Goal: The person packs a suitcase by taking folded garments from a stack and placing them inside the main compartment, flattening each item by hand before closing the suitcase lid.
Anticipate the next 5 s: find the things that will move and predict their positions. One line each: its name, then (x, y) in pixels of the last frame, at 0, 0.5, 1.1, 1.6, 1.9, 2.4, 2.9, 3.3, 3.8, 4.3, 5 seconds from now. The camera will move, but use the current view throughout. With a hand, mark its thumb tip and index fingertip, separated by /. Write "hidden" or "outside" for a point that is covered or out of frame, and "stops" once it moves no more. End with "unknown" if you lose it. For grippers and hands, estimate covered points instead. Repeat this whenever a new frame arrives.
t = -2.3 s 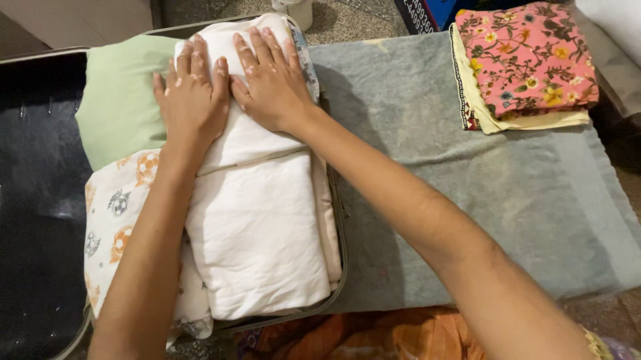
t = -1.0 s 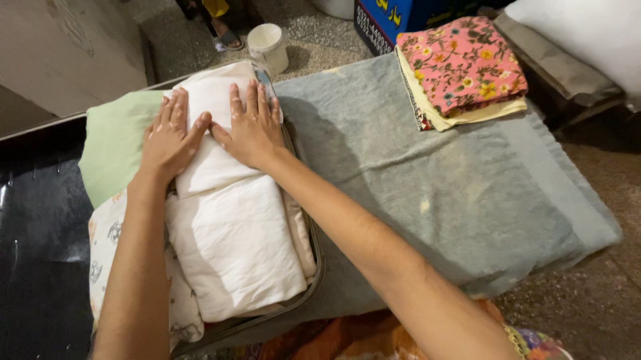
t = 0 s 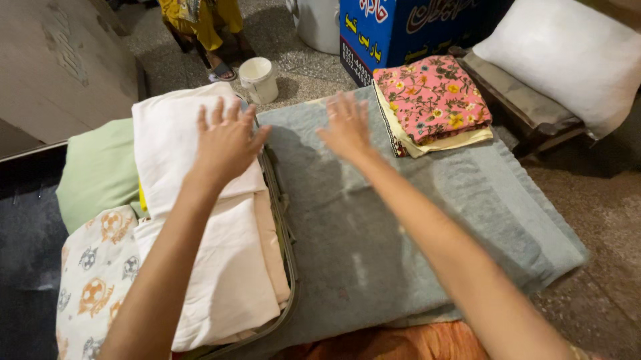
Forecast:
pink floral garment: (433, 97) (431, 94) (430, 93) (431, 92) (427, 93) (411, 111) (390, 137) (384, 142) (386, 150) (392, 150) (380, 91)
left hand: (268, 127)/(253, 104) (330, 166)/(324, 140) (335, 167)/(327, 143) (334, 170)/(327, 147) (333, 169)/(326, 146) (334, 169)/(326, 147) (336, 176)/(325, 156) (337, 179)/(324, 159) (340, 182)/(326, 176) (369, 168)/(337, 169) (371, 67)/(381, 72)
right hand: (317, 130)/(331, 98) (396, 130)/(417, 99) (404, 127)/(415, 104) (408, 123)/(415, 103) (410, 126)/(416, 111) (391, 154)/(397, 137) (366, 187)/(370, 171) (352, 203)/(361, 181) (399, 165)/(420, 132) (397, 155)/(423, 124) (428, 84)/(406, 84)

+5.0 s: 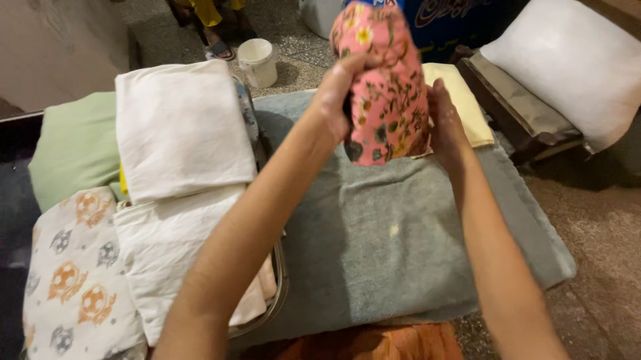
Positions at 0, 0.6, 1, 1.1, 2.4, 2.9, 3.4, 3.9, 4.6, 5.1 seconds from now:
pink floral garment: (386, 85) (315, 77) (139, 81) (60, 90) (115, 141) (118, 142) (105, 133) (107, 122) stops
pale yellow folded garment: (461, 100) (461, 100) (461, 100) (461, 100) (461, 100) (461, 100) (461, 100) (461, 100) (430, 108) (433, 108)
left hand: (379, 58)/(389, 65) outside/(223, 16) unknown
right hand: (436, 83)/(412, 80) (335, 38)/(305, 31) (186, 31)/(162, 30) (96, 38)/(74, 43) (133, 173)/(103, 86) (134, 174)/(111, 90) (163, 167)/(157, 120) (367, 147)/(386, 115) (460, 132)/(485, 117) (475, 112)/(477, 115)

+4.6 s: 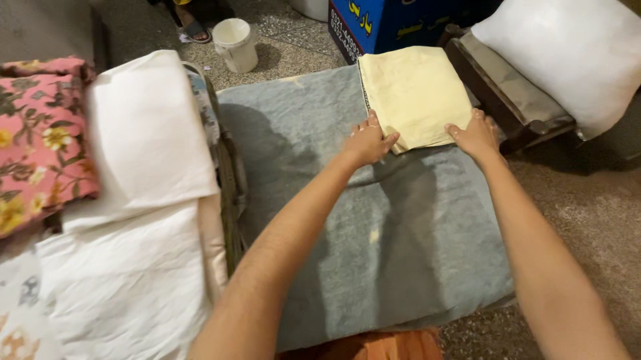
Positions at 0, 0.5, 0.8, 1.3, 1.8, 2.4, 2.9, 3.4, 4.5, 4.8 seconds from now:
pale yellow folded garment: (416, 98) (421, 96) (428, 92) (382, 42) outside (17, 307) (30, 301) (23, 298) (3, 330) (3, 330)
dark hard-shell suitcase: (115, 220) (115, 220) (115, 220) (115, 220) (115, 220) (115, 220) (115, 220) (115, 220) (31, 259) (22, 258)
left hand: (396, 136)/(368, 113) (403, 111)/(374, 124) (401, 106)/(397, 104) (332, 51)/(329, 35) outside outside (84, 264)/(36, 224) (58, 294)/(31, 261) outside outside
right hand: (446, 126)/(473, 109) (462, 104)/(464, 107) (470, 93)/(465, 92) (433, 50)/(422, 36) (17, 107)/(54, 71) (99, 293)/(149, 198) (75, 277)/(69, 206) (99, 248)/(93, 198) (239, 133)/(238, 132) (236, 135)/(234, 133)

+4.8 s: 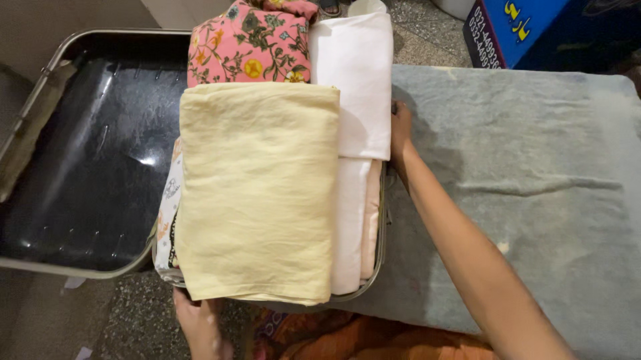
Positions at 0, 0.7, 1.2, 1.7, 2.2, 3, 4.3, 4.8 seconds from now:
dark hard-shell suitcase: (180, 160) (189, 164) (184, 158) (188, 158) (196, 155) (211, 146) (253, 153) (270, 122)
left hand: (206, 279)/(187, 266) (168, 263)/(171, 260) (103, 242)/(121, 246) (122, 222)/(132, 220) (116, 233)/(126, 224) (53, 240)/(72, 213) (169, 245)/(170, 235) (150, 219)/(160, 203)
right hand: (380, 109)/(375, 106) (381, 135)/(387, 125) (379, 135)/(387, 125) (374, 137)/(365, 143) (374, 146)/(368, 144) (393, 146)/(376, 143) (370, 40)/(408, 17) (395, 80)/(448, 64)

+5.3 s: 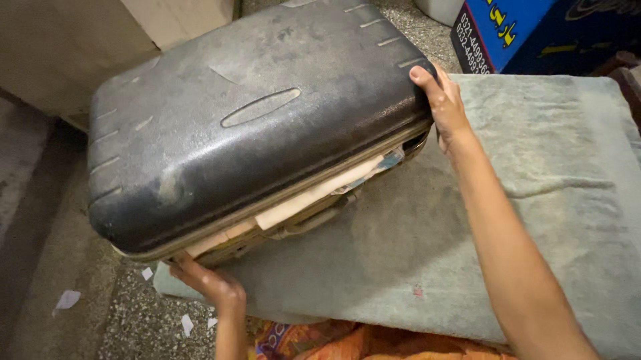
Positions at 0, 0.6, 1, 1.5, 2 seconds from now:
dark hard-shell suitcase: (260, 135) (230, 134) (242, 138) (229, 149) (234, 152)
left hand: (178, 258)/(165, 259) (111, 205)/(130, 189) (118, 208)/(140, 191) (104, 237)/(125, 217) (113, 251)/(97, 252)
right hand: (415, 72)/(408, 65) (364, 203)/(407, 164) (427, 170)/(406, 152) (425, 173)/(389, 169) (430, 194)/(426, 155)

